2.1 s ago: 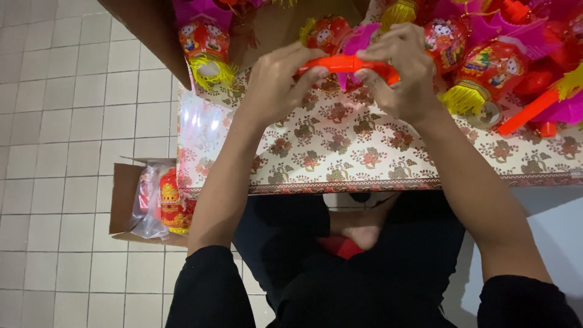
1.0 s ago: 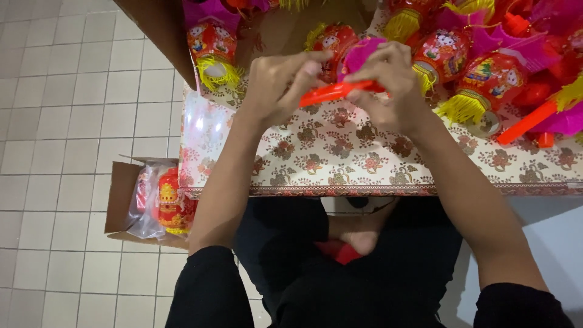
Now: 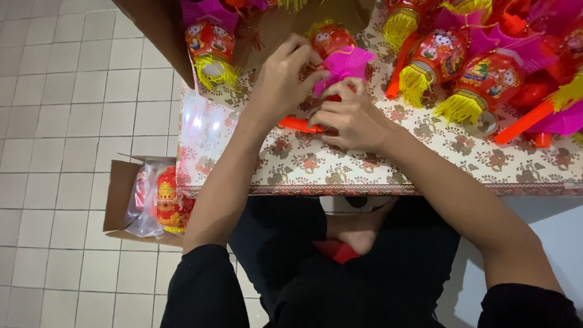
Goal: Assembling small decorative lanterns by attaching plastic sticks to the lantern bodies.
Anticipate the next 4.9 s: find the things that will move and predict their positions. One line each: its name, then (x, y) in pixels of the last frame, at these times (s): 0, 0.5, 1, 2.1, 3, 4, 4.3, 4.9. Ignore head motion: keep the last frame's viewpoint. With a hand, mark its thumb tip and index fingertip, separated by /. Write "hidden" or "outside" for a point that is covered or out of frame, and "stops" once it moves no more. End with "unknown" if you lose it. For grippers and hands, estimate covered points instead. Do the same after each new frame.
red lantern with pink roof and yellow fringe: (339, 51) (335, 52) (338, 72) (346, 75) (332, 72) (315, 81) (323, 82) (337, 51)
orange-red plastic handle stick: (297, 124) (294, 123) (295, 128) (295, 128) (295, 128) (262, 123) (263, 126) (305, 112)
left hand: (327, 72)/(317, 66) (325, 67)/(313, 70) (329, 72)/(331, 56) (339, 92)/(346, 81) (308, 52)/(316, 32) (292, 44)/(298, 26) (281, 32)/(298, 15) (313, 77)/(318, 28)
right hand: (310, 135)/(313, 123) (309, 139)/(310, 125) (338, 68)/(343, 44) (375, 53)/(374, 59) (392, 39)/(393, 27) (359, 68)/(344, 51) (340, 96)/(340, 48) (379, 46)/(366, 39)

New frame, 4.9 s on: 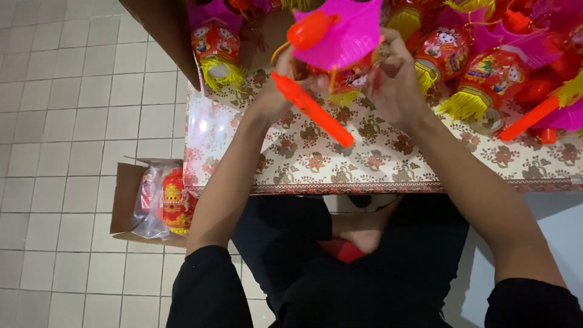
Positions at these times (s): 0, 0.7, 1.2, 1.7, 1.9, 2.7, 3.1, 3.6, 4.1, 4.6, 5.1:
red lantern with pink roof and yellow fringe: (342, 50) (334, 49) (318, 35) (325, 36) (343, 46) (348, 49) (361, 40) (374, 28) (386, 28) (374, 41) (399, 43)
orange-red plastic handle stick: (313, 109) (306, 92) (304, 81) (310, 91) (329, 101) (325, 93) (337, 80) (370, 73) (419, 56) (412, 67) (451, 57)
left hand: (319, 76)/(323, 27) (323, 72)/(293, 36) (313, 48)/(302, 26) (318, 63)/(302, 45) (349, 78)/(329, 31) (349, 76)/(300, 12) (339, 57)/(327, 44) (341, 64)/(337, 58) (345, 79)/(341, 80) (335, 59)/(332, 57) (350, 101)/(344, 98)
right hand: (383, 44)/(370, 38) (360, 62)/(368, 56) (362, 62)/(366, 62) (357, 80)/(368, 57) (351, 78)/(370, 71) (344, 78)/(378, 30) (358, 73)/(392, 23) (385, 55)/(407, 26) (416, 45)/(418, 6) (414, 45)/(424, 2) (427, 87)/(440, 58)

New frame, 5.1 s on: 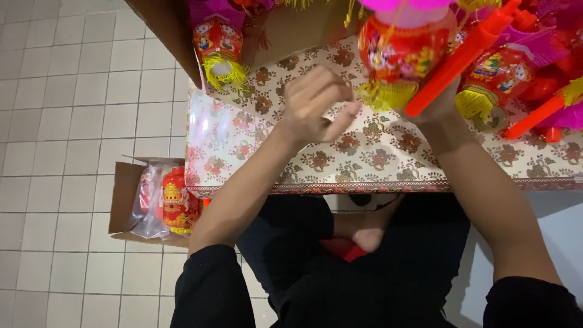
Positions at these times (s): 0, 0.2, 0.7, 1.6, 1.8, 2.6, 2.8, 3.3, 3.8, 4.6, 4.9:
red lantern with pink roof and yellow fringe: (404, 44) (395, 56) (427, 54) (441, 57) (410, 48) (340, 35) (322, 37) (342, 54) (319, 46) (333, 42) (332, 42)
orange-red plastic handle stick: (460, 59) (454, 70) (483, 55) (505, 59) (467, 79) (315, 93) (285, 86) (280, 100) (247, 79) (260, 66) (259, 51)
left hand: (356, 103)/(350, 100) (348, 79)/(322, 45) (364, 96)/(356, 97) (366, 94)/(363, 99) (355, 79)/(358, 86) (319, 64)/(318, 23) (287, 64)/(298, 28) (304, 65)/(321, 49) (268, 55)/(295, 28) (292, 52)/(319, 40) (296, 53)/(312, 31)
right hand: (432, 88)/(445, 59) (432, 95)/(447, 66) (427, 106)/(449, 78) (387, 48)/outside (383, 48)/outside (364, 70)/(380, 67) (343, 97)/(350, 96) (366, 100)/(354, 90) (345, 104)/(351, 114) (352, 111)/(356, 117) (349, 101)/(353, 105)

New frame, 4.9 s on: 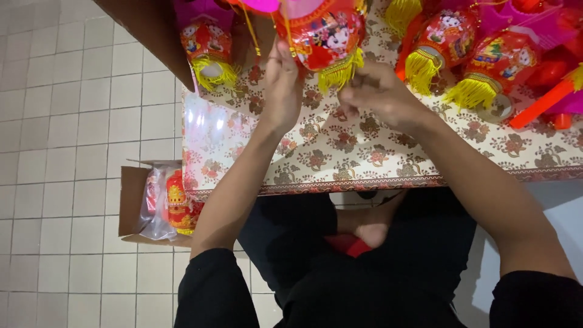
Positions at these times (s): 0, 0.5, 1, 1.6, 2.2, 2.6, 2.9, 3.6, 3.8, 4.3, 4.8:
red lantern with pink roof and yellow fringe: (321, 33) (319, 32) (327, 33) (335, 36) (332, 34) (310, 29) (321, 35) (344, 44) (343, 40) (331, 38) (332, 41)
orange-red plastic handle stick: (245, 47) (240, 18) (246, 56) (254, 80) (250, 33) (237, 27) (256, 24) (287, 25) (283, 27) (271, 21) (261, 29)
left hand: (283, 47)/(299, 23) (293, 46)/(298, 35) (320, 56)/(296, 14) (338, 62)/(284, 13) (311, 54)/(302, 12) (268, 43)/(301, 31) (276, 47)/(310, 38) (299, 49)/(331, 45) (299, 50)/(328, 43) (285, 46)/(319, 32) (292, 52)/(299, 75)
right hand: (341, 94)/(346, 97) (330, 107)/(337, 119) (335, 93)/(336, 108) (338, 84)/(340, 113) (335, 77)/(340, 45) (329, 99)/(345, 111) (356, 86)/(372, 79) (363, 81)/(366, 85) (367, 86)/(368, 82) (374, 94)/(367, 97) (361, 82)/(368, 101)

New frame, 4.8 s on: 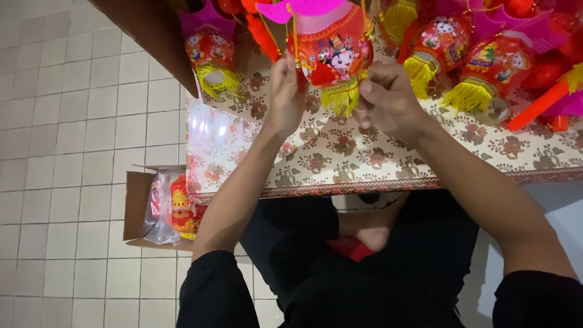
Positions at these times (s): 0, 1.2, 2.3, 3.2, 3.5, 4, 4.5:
red lantern with pink roof and yellow fringe: (331, 49) (308, 49) (310, 52) (304, 56) (311, 54) (302, 49) (305, 51)
left hand: (292, 59)/(299, 82) (270, 63)/(291, 33) (274, 60)/(290, 41) (262, 65)/(288, 63) (273, 67)/(300, 71) (262, 63)/(283, 67) (270, 61)/(292, 61)
right hand: (359, 88)/(366, 106) (347, 83)/(348, 91) (345, 98)/(349, 99) (326, 115)/(333, 117) (339, 126)/(326, 114) (343, 116)/(357, 124) (327, 132)/(336, 147)

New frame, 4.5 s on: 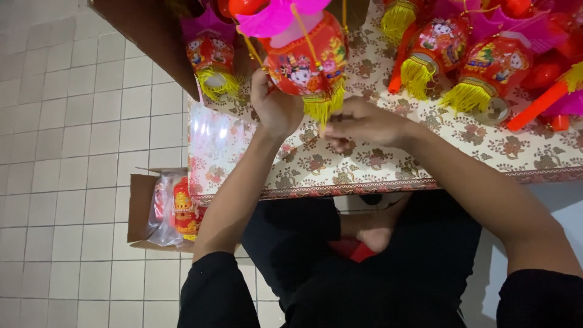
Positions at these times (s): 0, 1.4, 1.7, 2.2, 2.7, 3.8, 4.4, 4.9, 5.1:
red lantern with pink roof and yellow fringe: (304, 53) (318, 42) (325, 40) (371, 45) (384, 39) (374, 24) (476, 46) outside outside
orange-red plastic handle stick: hidden (243, 47) (248, 50) (278, 51) (320, 79) (286, 45) (376, 55) outside outside
left hand: (269, 64)/(291, 63) (290, 57)/(291, 29) (306, 59)/(295, 25) (326, 89)/(333, 43) (288, 44)/(312, 36) (289, 50)/(285, 15) (377, 65)/(393, 39) outside outside
right hand: (326, 133)/(335, 147) (319, 119)/(338, 125) (374, 57)/(369, 40) (360, 88)/(414, 29) (370, 84)/(429, 20) (362, 55)/outside (443, 83)/(530, 27) outside outside

